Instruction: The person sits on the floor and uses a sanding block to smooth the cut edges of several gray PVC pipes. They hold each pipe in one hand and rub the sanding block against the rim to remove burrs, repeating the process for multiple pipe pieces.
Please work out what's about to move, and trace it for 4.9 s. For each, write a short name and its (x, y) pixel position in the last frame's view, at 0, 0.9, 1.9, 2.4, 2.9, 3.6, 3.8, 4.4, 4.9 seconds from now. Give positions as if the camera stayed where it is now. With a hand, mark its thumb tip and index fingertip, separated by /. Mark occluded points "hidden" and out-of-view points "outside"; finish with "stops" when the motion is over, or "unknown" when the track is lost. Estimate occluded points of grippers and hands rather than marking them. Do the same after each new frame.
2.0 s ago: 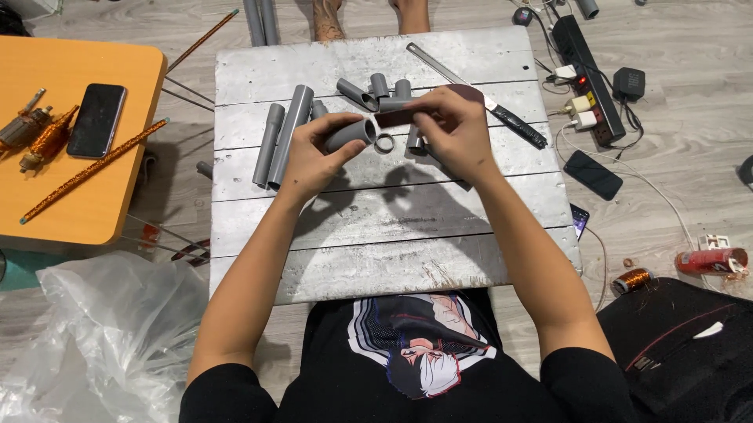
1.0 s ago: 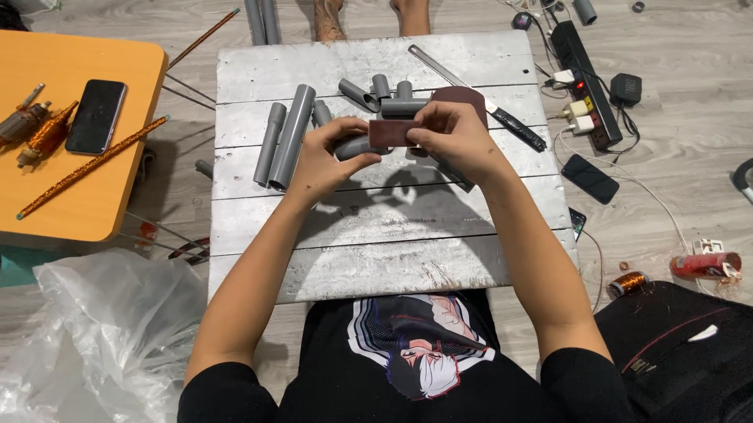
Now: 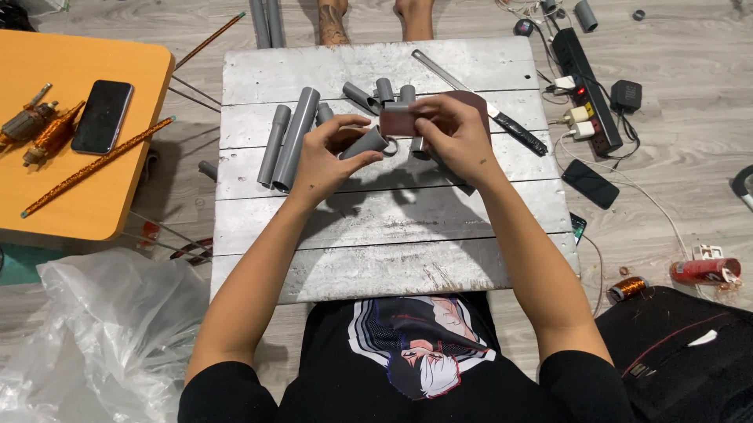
short gray PVC pipe piece: (364, 145) (357, 140) (359, 138) (355, 138) (353, 134) (351, 131) (360, 137) (351, 133) (356, 139)
small flat maroon sanding block: (400, 121) (380, 128) (379, 126) (376, 125) (375, 124) (374, 125) (378, 119) (376, 127) (403, 115)
left hand: (383, 157)/(370, 121) (381, 148)/(361, 110) (382, 142)/(368, 121) (376, 137)/(364, 116) (373, 135)/(362, 113) (374, 132)/(361, 109) (380, 139)/(369, 116) (377, 141)/(363, 114) (369, 144)/(363, 126)
right hand: (419, 121)/(411, 105) (387, 147)/(384, 127) (388, 151)/(379, 112) (387, 152)/(376, 113) (388, 151)/(377, 114) (387, 152)/(377, 113) (389, 149)/(379, 109) (385, 156)/(374, 111) (413, 125)/(400, 92)

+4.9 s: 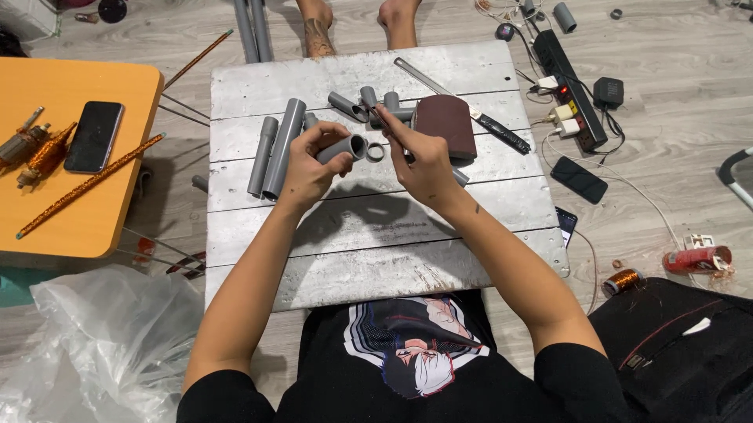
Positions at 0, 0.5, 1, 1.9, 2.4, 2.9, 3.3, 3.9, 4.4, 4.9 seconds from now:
short gray PVC pipe piece: (342, 149) (340, 148) (342, 140) (344, 138) (348, 137) (338, 143) (355, 149) (360, 153) (352, 151) (347, 147)
small flat maroon sanding block: (385, 125) (358, 127) (363, 124) (365, 125) (372, 127) (384, 127) (386, 135) (402, 142) (371, 128) (364, 130)
left hand: (355, 154)/(348, 136) (360, 150)/(350, 126) (363, 143)/(348, 118) (359, 140)/(348, 115) (360, 140)/(352, 114) (362, 145)/(344, 121) (369, 158)/(352, 139) (373, 161)/(358, 138) (367, 153)/(355, 133) (368, 150)/(356, 126)
right hand: (395, 134)/(381, 102) (376, 154)/(358, 124) (381, 151)/(367, 117) (386, 150)/(368, 116) (391, 147)/(371, 112) (403, 128)/(392, 112) (407, 137)/(398, 119) (408, 141)/(401, 118) (382, 145)/(389, 138) (371, 156)/(359, 112)

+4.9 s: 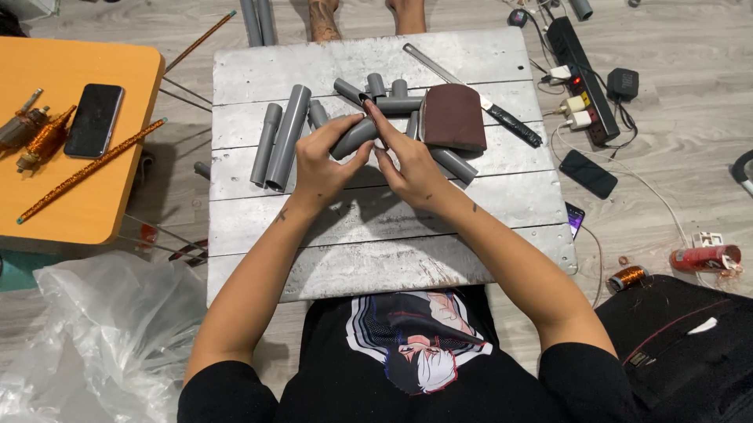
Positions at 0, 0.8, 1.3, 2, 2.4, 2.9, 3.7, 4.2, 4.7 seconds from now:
short gray PVC pipe piece: (354, 137) (339, 129) (358, 145) (354, 145) (350, 138) (356, 142) (361, 147) (357, 146) (384, 169)
small flat maroon sanding block: (372, 120) (370, 130) (372, 122) (371, 125) (380, 115) (392, 139) (403, 136) (399, 117) (411, 145)
left hand: (376, 140)/(364, 116) (363, 129)/(350, 109) (381, 149)/(368, 127) (375, 149)/(366, 125) (370, 144)/(362, 120) (375, 149)/(356, 132) (380, 155)/(363, 138) (374, 149)/(359, 123) (389, 184)/(397, 130)
right hand: (379, 147)/(368, 100) (374, 160)/(364, 112) (375, 157)/(366, 105) (384, 147)/(367, 107) (405, 123)/(386, 110) (405, 136)/(405, 128) (424, 133)/(424, 133) (414, 117)/(414, 108) (422, 167)/(420, 169)

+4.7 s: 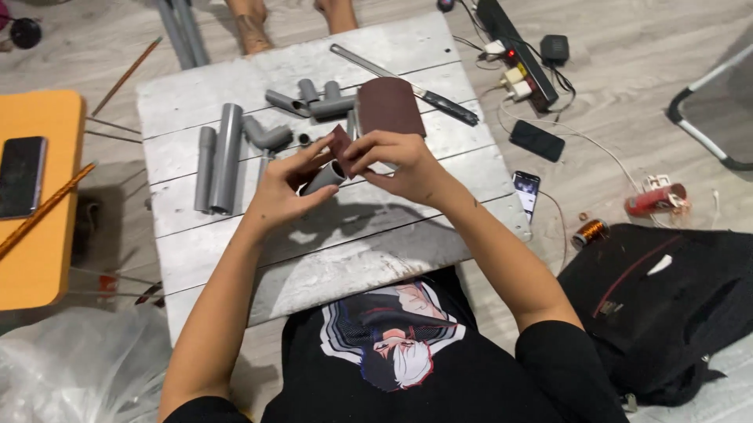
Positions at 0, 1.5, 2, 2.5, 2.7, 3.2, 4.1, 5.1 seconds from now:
short gray PVC pipe piece: (324, 179) (313, 172) (307, 173) (288, 163) (295, 159) (276, 149) (284, 151) (285, 153)
small flat maroon sanding block: (342, 149) (328, 148) (321, 142) (286, 128) (321, 113) (295, 134) stops
left hand: (333, 192)/(328, 137) (323, 183)/(316, 140) (323, 181)/(312, 137) (306, 159)/(274, 127) (310, 158)/(285, 116) (297, 146)/(278, 125) (304, 151)/(289, 131) (304, 153)/(290, 123)
right hand: (357, 169)/(353, 172) (512, 171)/(548, 161) (602, 79)/(604, 58) (303, 148)/(294, 113) (327, 130)/(316, 101) (320, 153)/(290, 125) (333, 169)/(292, 123) (329, 168)/(293, 129)

